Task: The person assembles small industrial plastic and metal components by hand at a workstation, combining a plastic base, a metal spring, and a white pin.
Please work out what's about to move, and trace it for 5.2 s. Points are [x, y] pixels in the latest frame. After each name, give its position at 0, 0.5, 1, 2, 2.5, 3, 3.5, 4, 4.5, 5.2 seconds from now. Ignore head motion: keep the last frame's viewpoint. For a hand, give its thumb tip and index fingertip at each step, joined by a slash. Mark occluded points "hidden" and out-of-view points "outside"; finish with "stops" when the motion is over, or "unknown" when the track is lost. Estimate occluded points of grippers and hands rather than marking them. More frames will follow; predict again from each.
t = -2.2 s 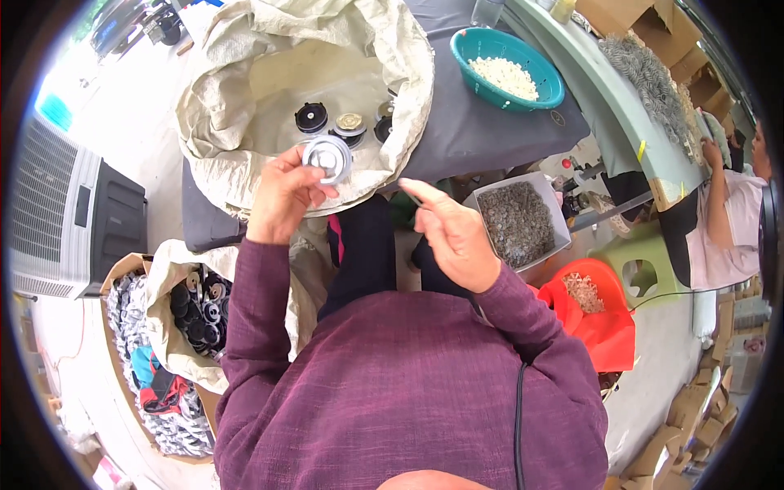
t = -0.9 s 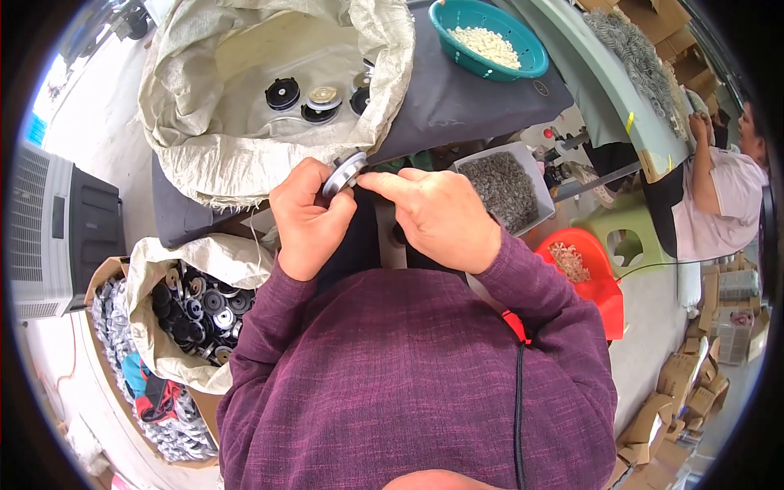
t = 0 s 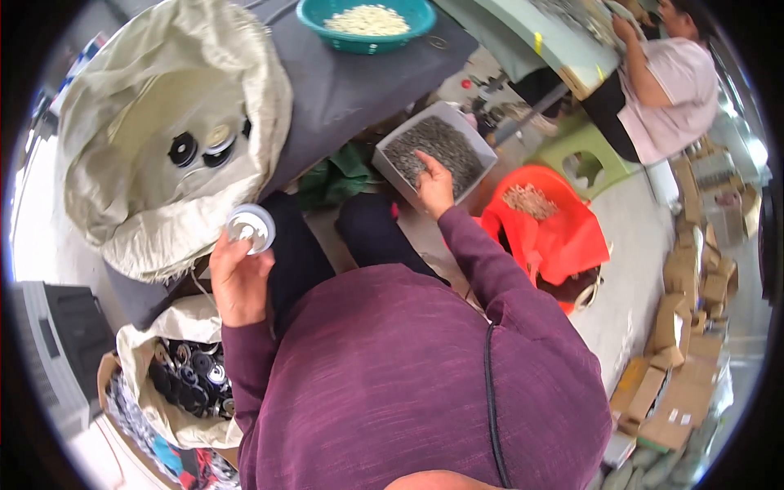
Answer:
round plastic and metal disc: [250, 229] [292, 223] [288, 218] [294, 243] [296, 238] [193, 327] [203, 367] hidden hidden hidden
round plastic and metal disc: hidden hidden hidden hidden hidden hidden hidden hidden [165, 147] [269, 214]
thin metal pick: hidden hidden hidden hidden [282, 209] [336, 180] [374, 162] [400, 150] [383, 163] hidden
left hand: [244, 242]/[246, 219] [285, 239]/[291, 223] [279, 228]/[284, 205] [284, 231]/[288, 224] [274, 223]/[285, 213] [182, 329]/[173, 315] [196, 367]/[193, 360] [165, 183]/[160, 169] [164, 149]/[166, 153] [262, 233]/[263, 210]
right hand: [420, 175]/[415, 153] [413, 167]/[409, 165] [334, 201]/[328, 198] [333, 128]/[329, 133] [293, 222]/[271, 204] [410, 142]/[408, 140] [450, 154]/[451, 155] [404, 158]/[395, 160] [391, 176]/[380, 173] [305, 210]/[273, 183]

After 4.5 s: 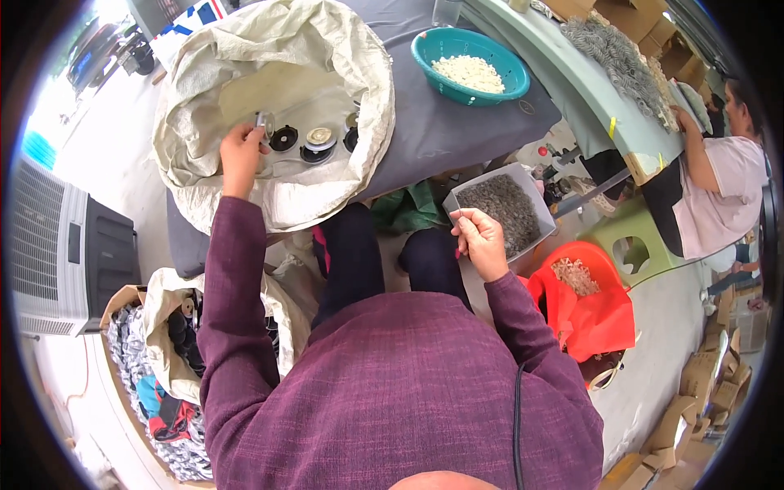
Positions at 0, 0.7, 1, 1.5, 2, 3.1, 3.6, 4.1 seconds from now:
round plastic and metal disc: [262, 129] [355, 219] [350, 222] [349, 224] [341, 215] [372, 237] [357, 233] [374, 240]
thin metal pick: [457, 205] hidden hidden hidden [362, 226] hidden [418, 204] [401, 185]
left hand: [262, 130]/[262, 134] [345, 232]/[350, 214] [344, 235]/[350, 218] [347, 238]/[345, 234] [343, 227]/[342, 226] [358, 238]/[368, 240] [348, 232]/[345, 198] [360, 227]/[371, 238]
right hand: [461, 219]/[452, 214] [389, 225]/[370, 193] [395, 242]/[368, 213] [400, 247]/[364, 225] [376, 237]/[355, 213] [452, 213]/[443, 202] [410, 222]/[404, 215] [400, 212]/[399, 205]

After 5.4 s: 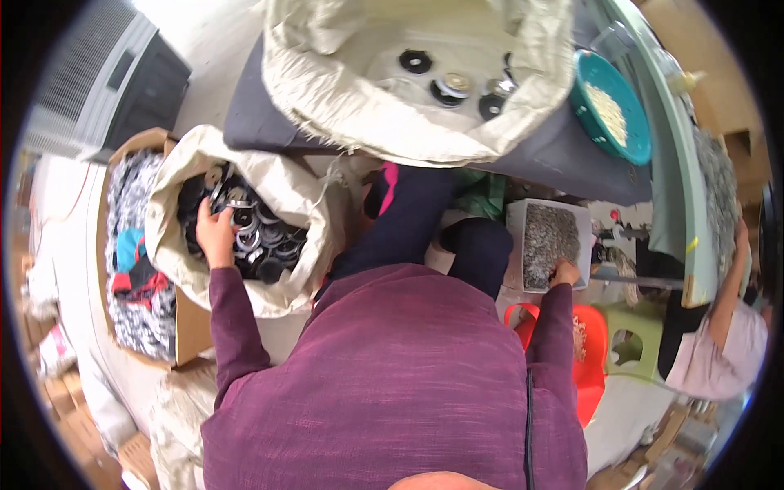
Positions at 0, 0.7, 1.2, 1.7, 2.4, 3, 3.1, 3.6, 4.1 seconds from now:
round plastic and metal disc: [415, 61] [411, 59] [457, 148] [467, 183] [472, 172] [431, 175] [438, 180] [491, 216] [485, 231]
left hand: [226, 207]/[213, 195] [407, 68]/[407, 58] [441, 153]/[448, 148] [453, 192]/[461, 188] [463, 183]/[465, 180] [414, 168]/[423, 174] [421, 172]/[429, 179] [472, 203]/[489, 214] [484, 217]/[490, 221]
right hand: [560, 252]/[559, 255] [541, 244]/[535, 237] [506, 232]/[505, 194] [492, 236]/[486, 198] [480, 219]/[492, 178] [547, 253]/[554, 236] [553, 269]/[560, 254] [501, 225]/[496, 203] [502, 225]/[501, 220]

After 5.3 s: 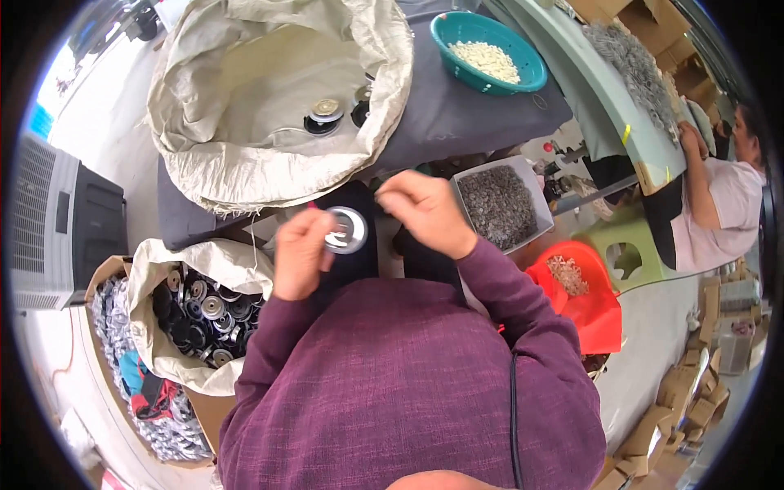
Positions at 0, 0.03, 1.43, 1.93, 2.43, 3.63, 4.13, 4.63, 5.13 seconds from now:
round plastic and metal disc: [343, 229] [321, 228] hidden hidden hidden hidden hidden hidden hidden
round plastic and metal disc with cream base: [326, 109] [326, 109] [313, 106] [302, 121] [355, 190] [369, 184] [322, 204] [387, 207] [377, 210]
thin metal pick: hidden hidden [413, 197] hidden hidden hidden hidden hidden [423, 184]
left hand: [317, 217]/[325, 221] [304, 220]/[309, 219] [311, 106]/[304, 104] [293, 118]/[300, 112] [349, 201]/[354, 195] [356, 183]/[365, 179] [306, 202]/[319, 207] [374, 205]/[388, 206] [373, 212]/[382, 207]
right hand: [392, 197]/[390, 194] [403, 189]/[401, 188] [417, 206]/[410, 210] [426, 209]/[416, 191] [402, 226]/[375, 195] [399, 212]/[386, 186] [513, 226]/[513, 211] [432, 207]/[419, 191] [413, 208]/[410, 200]

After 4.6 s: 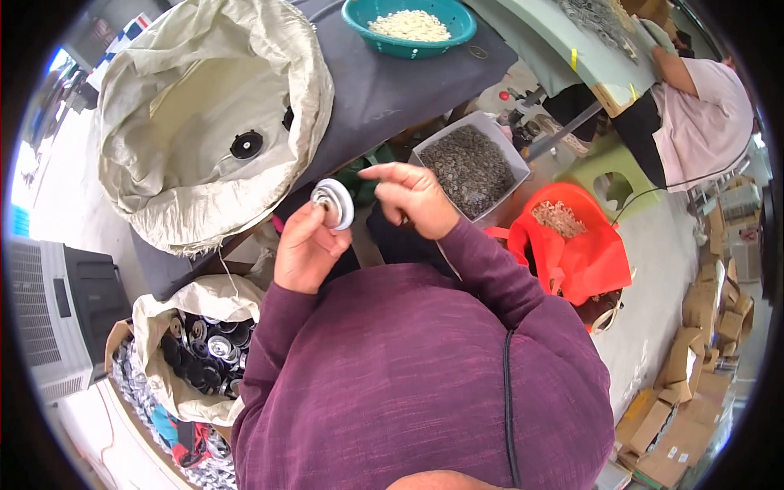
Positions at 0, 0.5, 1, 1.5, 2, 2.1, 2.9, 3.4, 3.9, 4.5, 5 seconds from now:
round plastic and metal disc with cream base: [332, 205] [325, 210] [313, 223] [319, 236] [168, 332] hidden hidden hidden hidden hidden hidden
round plastic and metal disc: [246, 145] [246, 145] [246, 145] [246, 145] [246, 145] [246, 145] [248, 175] [284, 212] [283, 205] [276, 213] [301, 229]
thin metal pick: hidden [361, 171] [421, 38] [302, 208] [317, 203] [320, 202] [346, 195] hidden hidden [410, 160] [389, 165]
left hand: [316, 208]/[332, 204] [320, 213]/[328, 206] [280, 211]/[302, 225] [290, 213]/[311, 226] [167, 330]/[156, 326] [154, 291]/[141, 282] [244, 189]/[247, 184] [282, 227]/[282, 222] [281, 219]/[282, 222] [263, 219]/[271, 209] [283, 235]/[297, 229]
right hand: [380, 190]/[364, 178] [358, 197]/[354, 191] [402, 48]/[401, 53] [313, 223]/[304, 211] [478, 174]/[478, 172] [454, 162]/[450, 162] [368, 205]/[339, 180] [341, 227]/[299, 213] [337, 224]/[299, 206] [413, 174]/[407, 148] [458, 173]/[454, 164]

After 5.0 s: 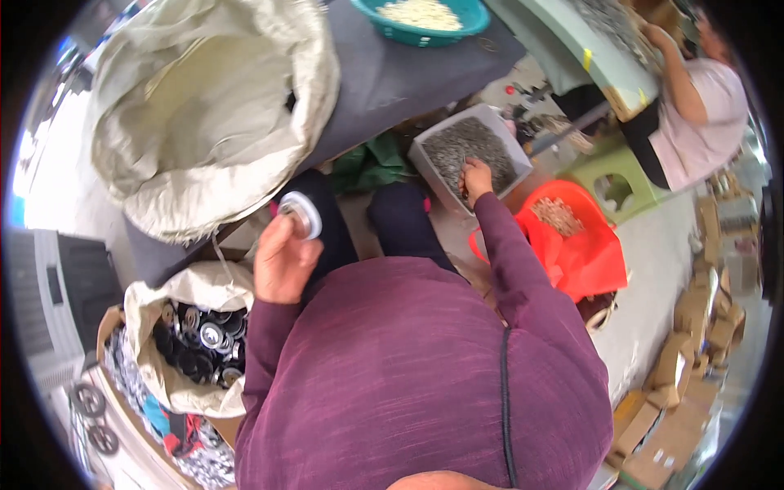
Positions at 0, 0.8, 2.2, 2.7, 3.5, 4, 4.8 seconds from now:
round plastic and metal disc: [300, 217] [313, 214] [186, 325] hidden hidden hidden hidden
round plastic and metal disc: [290, 102] [290, 102] [290, 102] [290, 102] [231, 129] [259, 186] [273, 191]
thin metal pick: [394, 154] [347, 164] hidden hidden [376, 164] hidden hidden
left hand: [281, 222]/[296, 217] [303, 214]/[309, 202] [186, 328]/[176, 320] [244, 140]/[241, 123] [227, 136]/[240, 127] [267, 197]/[273, 178] [277, 203]/[277, 186]
right hand: [462, 164]/[458, 155] [347, 192]/[345, 188] [460, 143]/[460, 148] [401, 175]/[393, 178] [385, 174]/[371, 160] [317, 204]/[276, 179] [337, 201]/[294, 186]

